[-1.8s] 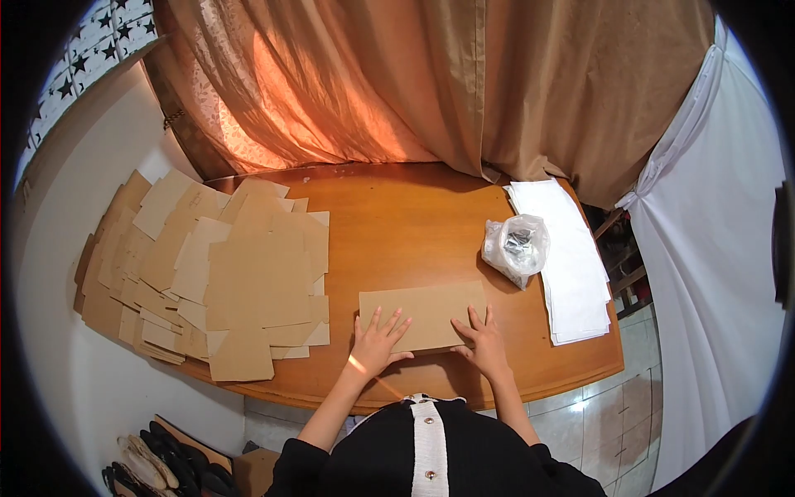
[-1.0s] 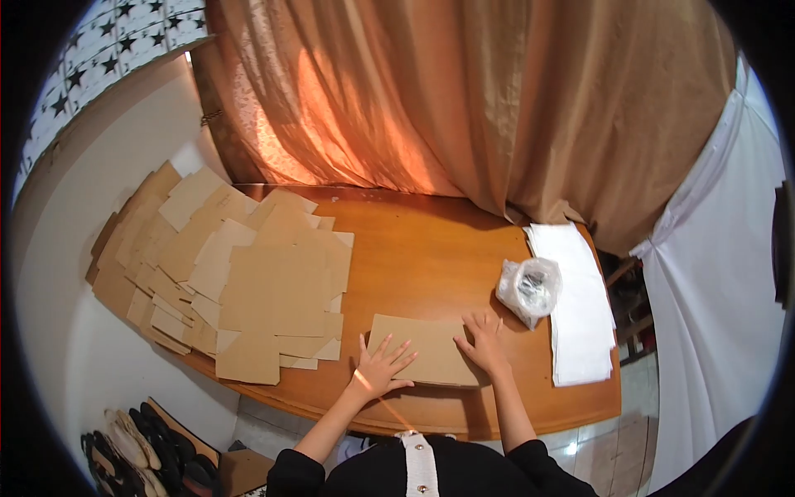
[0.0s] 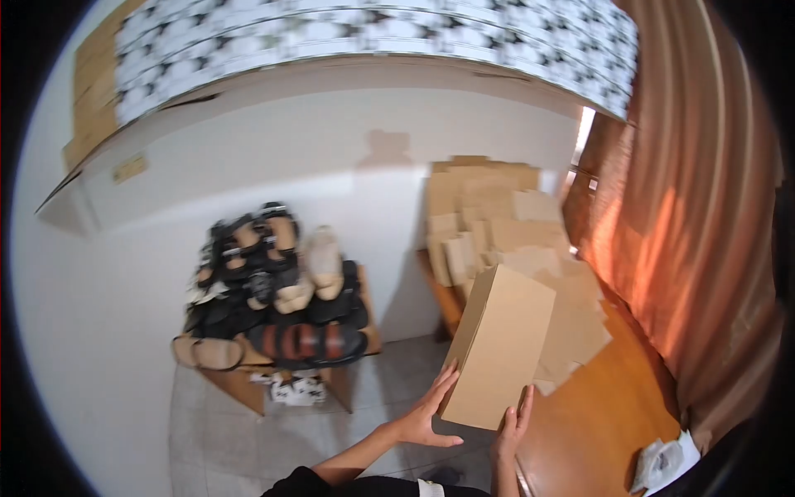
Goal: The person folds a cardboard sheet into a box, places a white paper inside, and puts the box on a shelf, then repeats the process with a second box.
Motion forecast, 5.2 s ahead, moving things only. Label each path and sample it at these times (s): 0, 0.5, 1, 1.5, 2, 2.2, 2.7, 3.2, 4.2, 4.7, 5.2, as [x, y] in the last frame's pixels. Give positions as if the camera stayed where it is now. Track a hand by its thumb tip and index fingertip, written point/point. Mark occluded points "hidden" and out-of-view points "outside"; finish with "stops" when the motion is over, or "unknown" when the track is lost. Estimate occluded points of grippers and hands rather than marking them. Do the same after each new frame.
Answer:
brown cardboard shoe box: [499, 347] [125, 335] [65, 279] [37, 197] [53, 145] [61, 136] [60, 140] [48, 163] hidden hidden hidden
brown cardboard sheet folded into a shoe box: [571, 317] [571, 317] [571, 317] [571, 317] [571, 317] [571, 317] [571, 317] [571, 317] [571, 317] [571, 317] [550, 311]
left hand: [461, 438]/[453, 369] [177, 415]/[147, 390] [102, 340]/[77, 329] [49, 223]/[32, 210] [50, 148]/[46, 136] [60, 136]/[57, 122] [65, 138]/[56, 128] [94, 220]/[87, 198] [382, 393]/[403, 370] [476, 351]/[500, 337] [499, 307]/[519, 302]
right hand: [511, 409]/[529, 387] [186, 393]/[183, 360] [109, 317]/[85, 298] [56, 204]/[48, 187] [53, 135]/[54, 120] [68, 131]/[65, 116] [73, 130]/[69, 118] [93, 222]/[84, 199] [384, 395]/[404, 374] [471, 372]/[490, 346] [492, 359]/[525, 346]

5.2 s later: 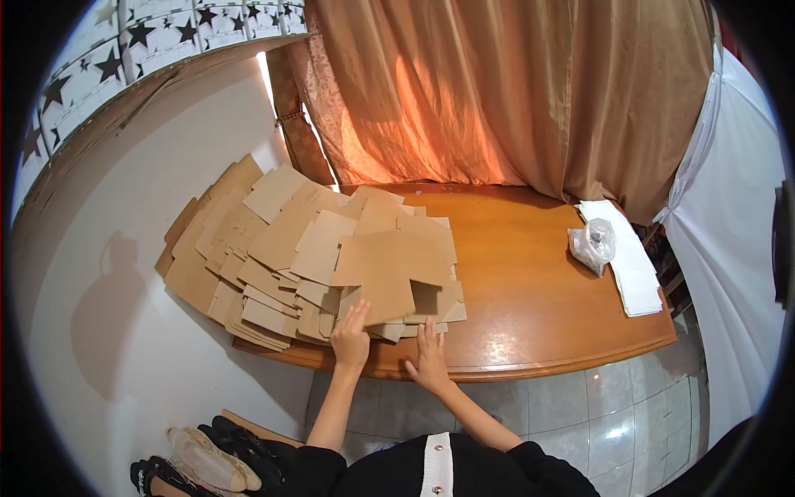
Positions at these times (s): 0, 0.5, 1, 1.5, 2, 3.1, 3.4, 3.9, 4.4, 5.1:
brown cardboard sheet folded into a shoe box: [390, 267] [493, 249] [537, 301] [546, 298] [548, 287] [533, 284] stops
left hand: [356, 327]/[367, 304] [436, 277]/[430, 269] [494, 327]/[469, 316] [528, 337]/[528, 329] [539, 250]/[531, 253] [511, 289]/[502, 269] [509, 282]/[502, 267] [510, 264]/[501, 255] [513, 261]/[501, 254] [526, 286]/[506, 262]
right hand: [406, 360]/[417, 324] [500, 314]/[514, 285] [562, 328]/[560, 319] [568, 324]/[567, 317] [557, 317]/[556, 314] [548, 278]/[553, 250] [552, 275]/[553, 253] [574, 265]/[581, 255] [557, 280]/[570, 253] [558, 277]/[567, 257]

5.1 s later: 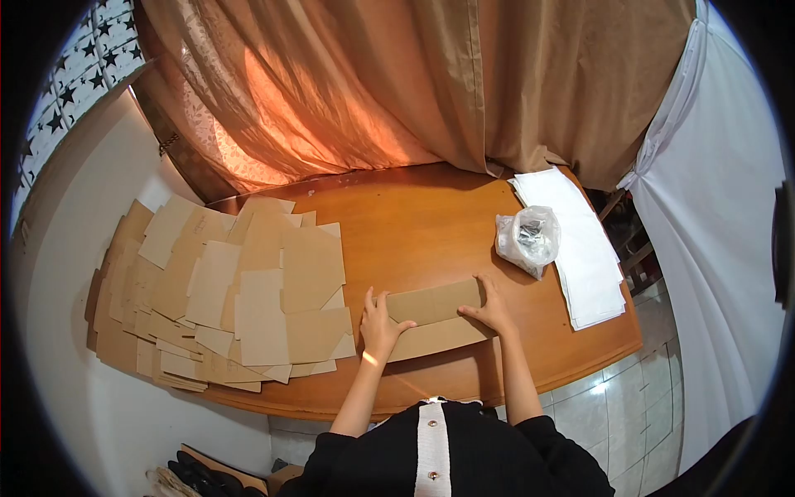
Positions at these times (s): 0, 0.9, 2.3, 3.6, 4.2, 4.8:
brown cardboard sheet folded into a shoe box: [435, 318] [439, 309] [564, 280] stops
white paper sheet: [580, 247] [580, 247] [580, 247] [583, 247] [582, 248] [589, 275]
left hand: [414, 323]/[386, 294] [391, 363]/[388, 339] [461, 353]/[440, 331] [461, 346]/[442, 332] [463, 346]/[444, 331] [499, 316]/[493, 307]
right hand: [463, 306]/[477, 276] [511, 330]/[516, 320] [574, 301]/[579, 289] [568, 317]/[571, 300] [573, 313]/[576, 307] [567, 313]/[569, 296]

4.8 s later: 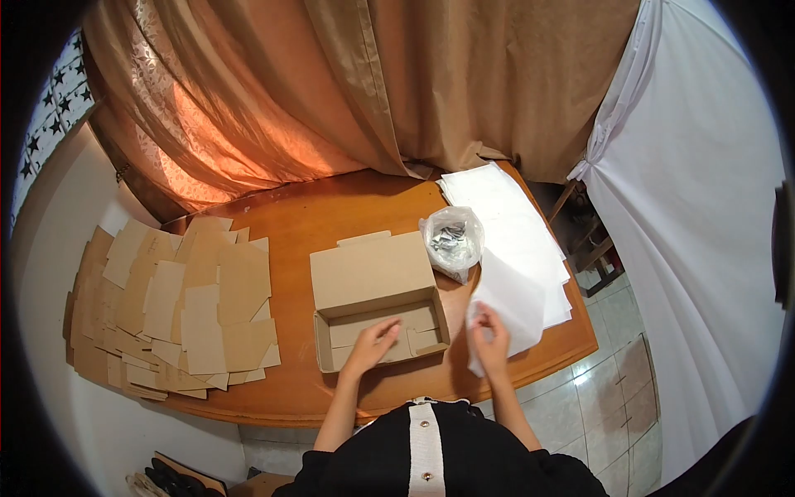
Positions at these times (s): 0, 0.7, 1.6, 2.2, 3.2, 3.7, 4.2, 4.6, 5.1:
white paper sheet: [512, 280] [388, 312] [381, 327] [384, 336] stops
left hand: [397, 328]/[397, 318] [358, 334]/[333, 310] [375, 362]/[372, 340] [368, 369]/[375, 342] [373, 356]/[359, 359] [365, 363]/[362, 363] [360, 349]/[354, 336] [353, 349]/[349, 333] [382, 369]/[382, 355]
right hand: [476, 324]/[478, 305] [402, 344]/[397, 322] [397, 355]/[395, 340] [401, 350]/[390, 325] [397, 352]/[403, 350] [410, 355]/[416, 350] [421, 335]/[421, 323] [419, 331]/[420, 320] [407, 310]/[410, 308]

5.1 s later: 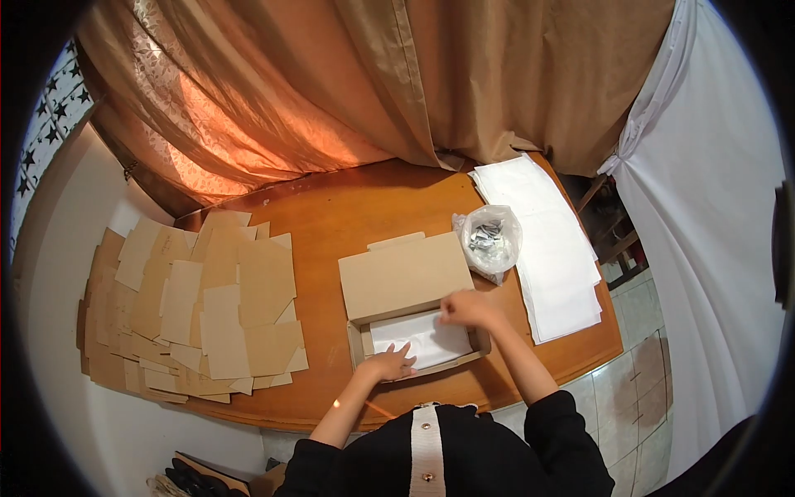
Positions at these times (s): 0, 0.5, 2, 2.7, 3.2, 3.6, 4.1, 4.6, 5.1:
brown cardboard sheet folded into a shoe box: [412, 316] [412, 316] [411, 317] [420, 332] [416, 333] [414, 328] [412, 330] [388, 326] [372, 345]
small silica gel packet: hidden [494, 241] [435, 341] hidden hidden hidden hidden hidden hidden
right hand: [444, 316]/[447, 313] [494, 243]/[498, 242] [458, 336]/[472, 297] [485, 308]/[483, 292] [446, 367]/[448, 329] [448, 357]/[446, 333] [450, 351]/[448, 334] [433, 320]/[434, 299] [426, 359]/[415, 327]

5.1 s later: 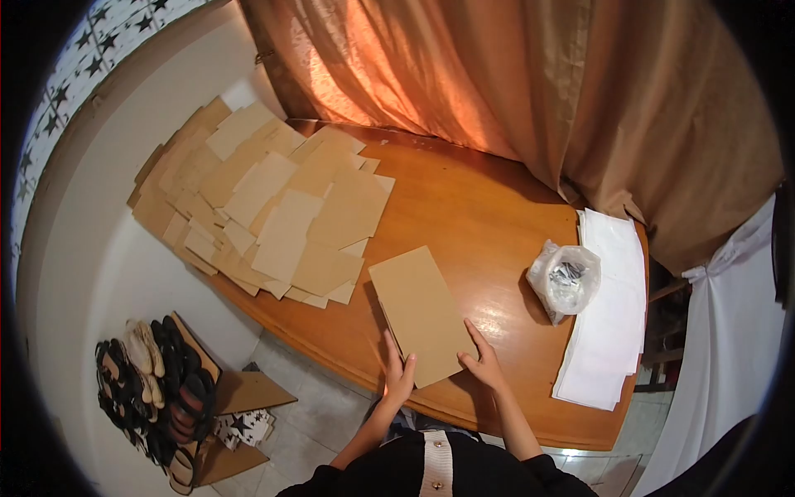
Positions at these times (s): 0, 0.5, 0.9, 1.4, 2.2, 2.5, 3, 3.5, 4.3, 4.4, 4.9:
brown cardboard sheet folded into a shoe box: [421, 314] [351, 341] [190, 485] hidden hidden hidden hidden hidden hidden hidden hidden
left hand: [413, 353]/[387, 329] [353, 379]/[323, 353] outside/[205, 492] unknown
right hand: [461, 353]/[467, 320] [405, 380]/[402, 344] [273, 490]/[252, 470] unknown

